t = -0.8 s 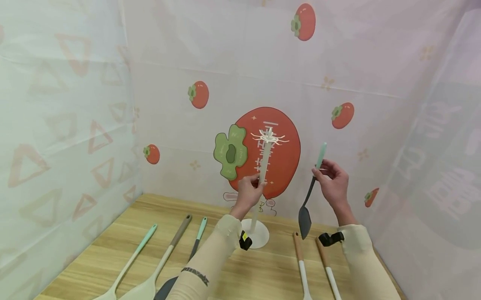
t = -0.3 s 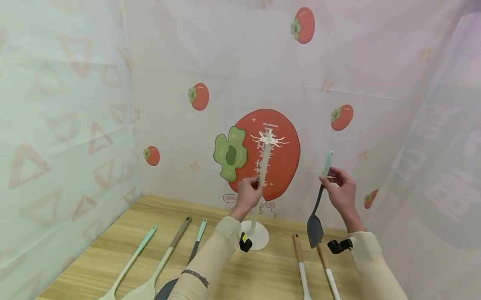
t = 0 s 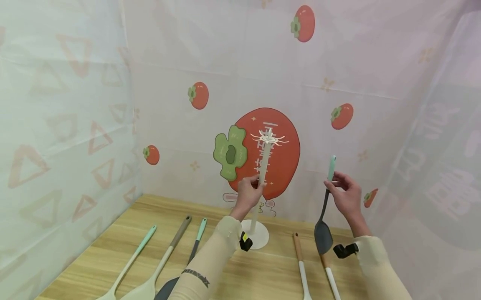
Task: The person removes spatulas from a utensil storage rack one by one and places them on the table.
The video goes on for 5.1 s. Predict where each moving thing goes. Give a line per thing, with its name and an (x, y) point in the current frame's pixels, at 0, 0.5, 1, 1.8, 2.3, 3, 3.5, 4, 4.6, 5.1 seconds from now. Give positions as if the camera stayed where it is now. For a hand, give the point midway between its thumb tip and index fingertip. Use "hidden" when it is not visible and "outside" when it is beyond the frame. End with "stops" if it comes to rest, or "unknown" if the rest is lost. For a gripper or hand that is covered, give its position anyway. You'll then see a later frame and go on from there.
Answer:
black spatula with mint green handle: (325, 203) (334, 215) (342, 224) (357, 243) (369, 257) (376, 274) (375, 281) (371, 284) hidden hidden
right hand: (326, 178) (334, 186) (341, 194) (351, 210) (358, 224) (361, 245) (358, 258) (358, 265) unknown

